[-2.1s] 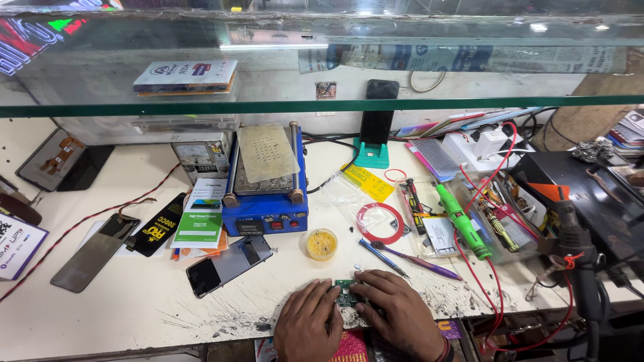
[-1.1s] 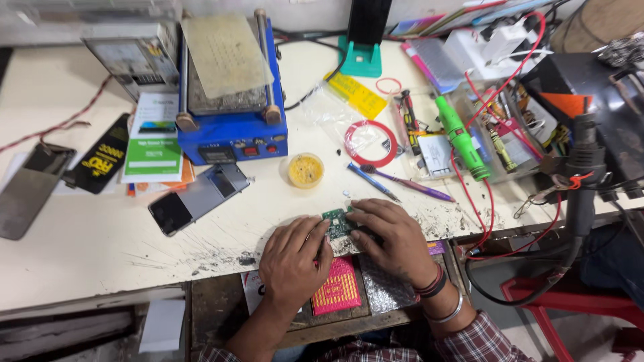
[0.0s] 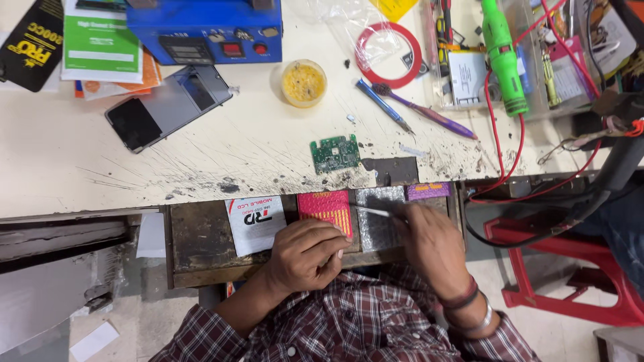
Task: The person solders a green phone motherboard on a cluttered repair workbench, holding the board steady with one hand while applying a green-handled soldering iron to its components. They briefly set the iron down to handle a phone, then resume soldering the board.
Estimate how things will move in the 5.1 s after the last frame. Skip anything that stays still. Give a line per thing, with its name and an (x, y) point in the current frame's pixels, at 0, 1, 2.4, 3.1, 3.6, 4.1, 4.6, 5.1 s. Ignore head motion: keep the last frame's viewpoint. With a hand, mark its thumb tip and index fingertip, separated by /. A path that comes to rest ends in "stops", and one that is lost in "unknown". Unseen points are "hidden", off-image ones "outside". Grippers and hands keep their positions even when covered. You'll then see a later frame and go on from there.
metal tweezers: (380, 212) (433, 175) (389, 135) (422, 133) (399, 195) (386, 199) (388, 200) (391, 201)
round tub of yellow flux: (303, 83) (303, 83) (323, 111) (311, 101) stops
left hand: (344, 248)/(348, 242) (343, 155)/(337, 134) (330, 146)/(335, 82) (327, 133)/(305, 70) (336, 185)/(334, 168) (336, 189)/(334, 173) stops
right hand: (395, 221)/(399, 213) (421, 180)/(420, 172) (361, 132)/(363, 123) (395, 133)/(403, 123) (380, 184)/(379, 180) (370, 198)/(368, 186) (375, 200)/(371, 188) (379, 203)/(373, 190)

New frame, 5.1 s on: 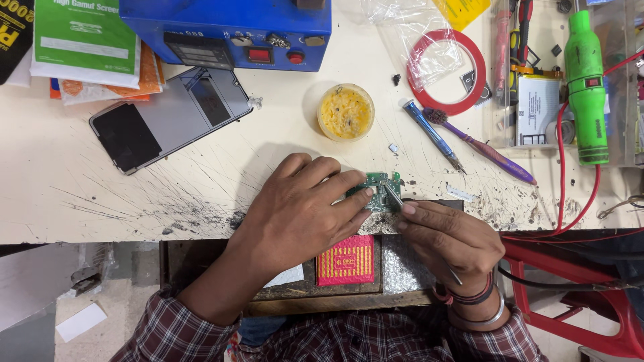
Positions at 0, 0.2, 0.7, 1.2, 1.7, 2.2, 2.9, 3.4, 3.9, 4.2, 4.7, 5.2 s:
metal tweezers: (422, 233) (420, 233) (428, 232) (429, 232) (457, 217) (406, 168) (444, 141) (437, 115) (398, 110) stops
round tub of yellow flux: (345, 112) (345, 112) (345, 112) (345, 112) (345, 112) (350, 103) (353, 101) (339, 96) (335, 90) (328, 92) (323, 96) (328, 98)
left hand: (364, 216)/(362, 197) (363, 216)/(361, 197) (364, 214)/(362, 196) (363, 214)/(363, 196) (367, 213)/(366, 189) (358, 135)/(337, 56) (363, 127)/(340, 58) (357, 119)/(326, 53) (348, 115)/(319, 43) (336, 114)/(312, 45) (337, 113)/(303, 43) (333, 104)/(314, 51)
right hand: (406, 231)/(404, 219) (405, 230)/(402, 220) (407, 223)/(408, 214) (408, 221)/(409, 214) (431, 206)/(434, 200) (400, 164)/(378, 156) (418, 138)/(417, 121) (420, 116)/(439, 83) (497, 146)/(503, 125) outside outside outside

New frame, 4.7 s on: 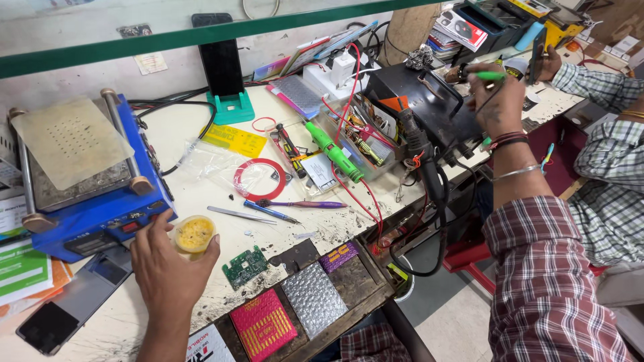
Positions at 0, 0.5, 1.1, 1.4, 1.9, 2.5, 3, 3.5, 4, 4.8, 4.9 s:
slim green-handled soldering iron: (486, 75) (517, 221) (353, 289) (358, 264) (339, 243) (334, 250) (334, 249) stops
left hand: (215, 240)/(168, 214) (206, 237)/(174, 214) (234, 283)/(227, 270) (249, 301)/(240, 281) (255, 294)/(240, 262) (254, 296)/(245, 269) stops
right hand: (472, 77)/(471, 71) (498, 218)/(500, 221) (358, 299)/(346, 287) (355, 271)/(354, 256) (335, 239)/(337, 239) (332, 243)/(335, 243) (334, 243)/(335, 243) (334, 242)/(335, 243) stops

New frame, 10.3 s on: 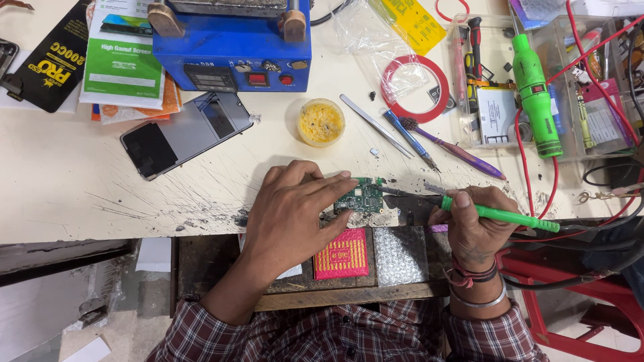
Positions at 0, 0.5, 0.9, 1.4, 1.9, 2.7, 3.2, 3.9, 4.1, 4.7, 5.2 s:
small green circuit board: (358, 195) (359, 196) (356, 188) (353, 182) (351, 179) (351, 184) (352, 192) stops
slim green-handled soldering iron: (471, 209) (471, 208) (455, 196) (437, 186) (438, 187) (451, 198) (459, 211) (457, 209) stops
left hand: (349, 215)/(351, 184) (348, 218)/(350, 185) (344, 206)/(350, 170) (341, 196)/(351, 157) (334, 188)/(347, 152) (340, 196)/(344, 165) (342, 205)/(345, 175) stops
right hand: (464, 194)/(460, 200) (463, 192)/(457, 200) (439, 182)/(436, 186) (420, 183)/(423, 179) (424, 181)/(424, 179) (438, 185)/(438, 193) (446, 197)/(446, 197) (445, 195)/(447, 199) (444, 194)/(446, 199) stops

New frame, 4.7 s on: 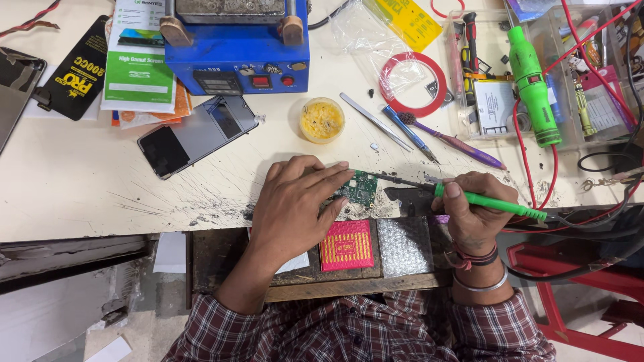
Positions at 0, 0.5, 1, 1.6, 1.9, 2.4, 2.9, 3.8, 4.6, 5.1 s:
slim green-handled soldering iron: (464, 196) (463, 198) (462, 198) (460, 200) (461, 200) (461, 199) (460, 198) (460, 200) (454, 209) (452, 214)
right hand: (451, 182)/(454, 191) (449, 183)/(452, 191) (448, 184)/(452, 192) (446, 186)/(449, 192) (446, 186)/(449, 192) (447, 186)/(450, 191) (447, 185)/(450, 191) (447, 186)/(449, 191) (436, 194)/(442, 195) (435, 197)/(442, 200)

